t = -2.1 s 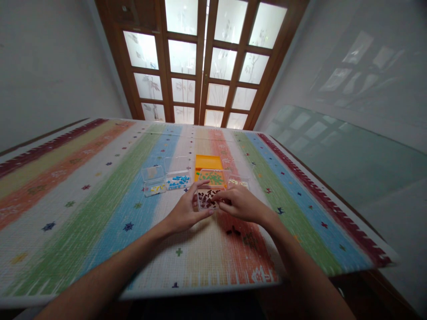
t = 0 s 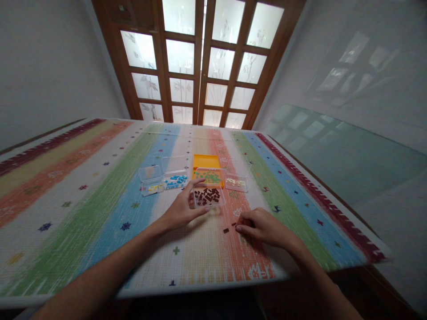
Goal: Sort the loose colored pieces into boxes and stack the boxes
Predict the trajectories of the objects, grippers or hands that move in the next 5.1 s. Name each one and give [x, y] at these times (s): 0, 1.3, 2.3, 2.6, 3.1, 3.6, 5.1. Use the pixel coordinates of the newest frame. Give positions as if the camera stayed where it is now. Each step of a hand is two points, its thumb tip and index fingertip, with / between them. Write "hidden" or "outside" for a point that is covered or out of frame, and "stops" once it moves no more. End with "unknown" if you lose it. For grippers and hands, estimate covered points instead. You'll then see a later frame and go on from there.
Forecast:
small brown piece: [225, 230] [226, 231] [238, 215] [239, 216] [239, 214] [239, 218] [232, 204]
left hand: [210, 209]/[206, 183] [210, 209]/[206, 183] [209, 209]/[205, 183] [209, 209]/[205, 184] [209, 209]/[206, 183] [210, 209]/[206, 183] [211, 219]/[209, 188]
right hand: [236, 227]/[244, 232] [228, 234]/[227, 238] [242, 216]/[244, 222] [243, 215]/[245, 223] [242, 210]/[248, 218] [245, 218]/[239, 217] [235, 208]/[235, 208]

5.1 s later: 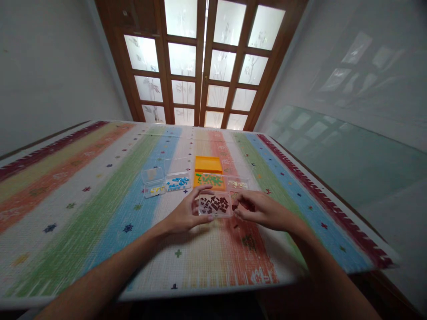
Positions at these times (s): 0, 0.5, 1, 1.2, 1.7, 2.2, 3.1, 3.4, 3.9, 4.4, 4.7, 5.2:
small brown piece: [236, 227] [236, 227] [236, 227] [236, 227] [236, 227] [236, 227] [236, 227] [236, 227] [236, 228] [236, 226] [229, 214] [223, 210]
right hand: [238, 211]/[237, 211] [220, 213]/[221, 212] [223, 211]/[222, 215] [221, 207]/[216, 210] [222, 211]/[222, 215] [223, 208]/[221, 214] [228, 208]/[219, 211] [235, 214]/[232, 218] [240, 229]/[236, 233] [239, 228]/[236, 230] [232, 215]/[231, 218] [225, 212]/[225, 218]

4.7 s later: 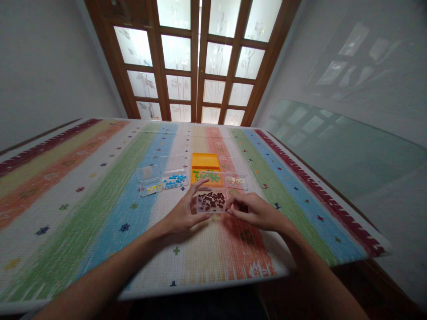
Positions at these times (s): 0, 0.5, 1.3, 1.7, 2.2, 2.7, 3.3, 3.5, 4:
clear box of brown pieces: [211, 202] [211, 203] [211, 203] [212, 203] [213, 201] [211, 191] [212, 196] stops
left hand: [212, 219]/[209, 182] [212, 220]/[210, 183] [213, 219]/[209, 181] [211, 217]/[206, 179] [212, 216]/[205, 175] [208, 202]/[186, 166] [210, 209]/[192, 172] [211, 210]/[193, 174] [211, 213]/[196, 178]
right hand: [230, 211]/[229, 215] [222, 209]/[223, 214] [222, 206]/[220, 211] [227, 205]/[232, 200] [222, 216]/[229, 177] [220, 204]/[223, 165] [220, 209]/[223, 174] [221, 210]/[223, 174] [223, 211]/[223, 178]

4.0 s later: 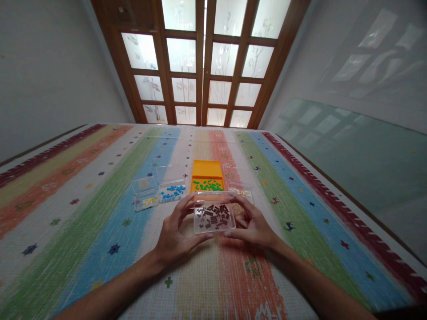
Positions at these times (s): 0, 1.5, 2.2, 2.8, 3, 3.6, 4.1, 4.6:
clear box of brown pieces: [214, 218] [214, 227] [215, 226] [214, 231] [212, 235] [214, 245] stops
left hand: [210, 237]/[194, 196] [206, 240]/[209, 229] [203, 239]/[213, 229] [199, 239]/[210, 229] [200, 239]/[211, 218] [200, 239]/[208, 207] [200, 239]/[209, 206] [202, 242]/[208, 204]
right hand: [225, 235]/[225, 193] [223, 241]/[217, 224] [223, 243]/[220, 227] [223, 244]/[220, 225] [226, 247]/[220, 223] [246, 208]/[265, 167] [247, 203]/[265, 167] [242, 208]/[258, 168]

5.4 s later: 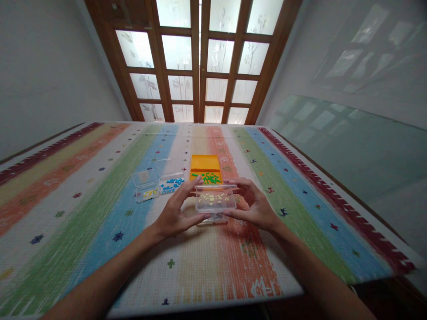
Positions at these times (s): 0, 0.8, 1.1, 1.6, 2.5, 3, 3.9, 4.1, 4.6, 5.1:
clear box of cream pieces: [216, 200] [213, 201] [213, 202] [213, 206] [212, 208] stops
left hand: [206, 215]/[200, 178] [205, 215]/[209, 196] [205, 216]/[210, 198] [203, 219]/[206, 190] [199, 223]/[204, 189] [201, 227]/[203, 189] [182, 189]/[188, 184] [184, 189]/[187, 181] [196, 197]/[186, 166] [197, 206]/[185, 173]
right hand: [226, 213]/[230, 186] [226, 212]/[228, 201] [226, 213]/[228, 203] [224, 217]/[226, 197] [221, 227]/[218, 195] [230, 178]/[230, 178] unknown

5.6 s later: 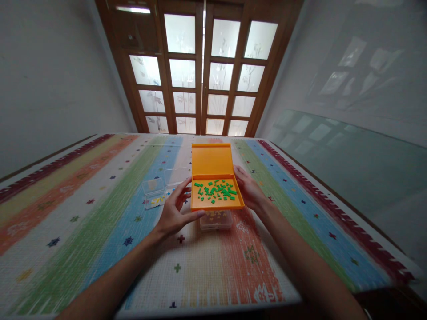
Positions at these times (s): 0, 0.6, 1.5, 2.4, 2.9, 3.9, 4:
yellow box of green pieces: [216, 191] [215, 190] [212, 181] [214, 189] [214, 189] [218, 195] [218, 195]
clear box of blue pieces: [175, 189] [175, 189] [175, 189] [175, 189] [179, 193] [219, 192] [224, 193]
left hand: [204, 212]/[194, 179] [200, 209]/[192, 178] [199, 196]/[192, 180] [196, 199]/[202, 199] [183, 200]/[183, 194] [203, 192]/[206, 198] [208, 194]/[211, 195]
right hand: [230, 167]/[228, 171] [233, 174]/[227, 171] [222, 188]/[226, 171] [219, 193]/[217, 188] [219, 194]/[218, 188] [218, 200]/[222, 159] [219, 199]/[224, 159]

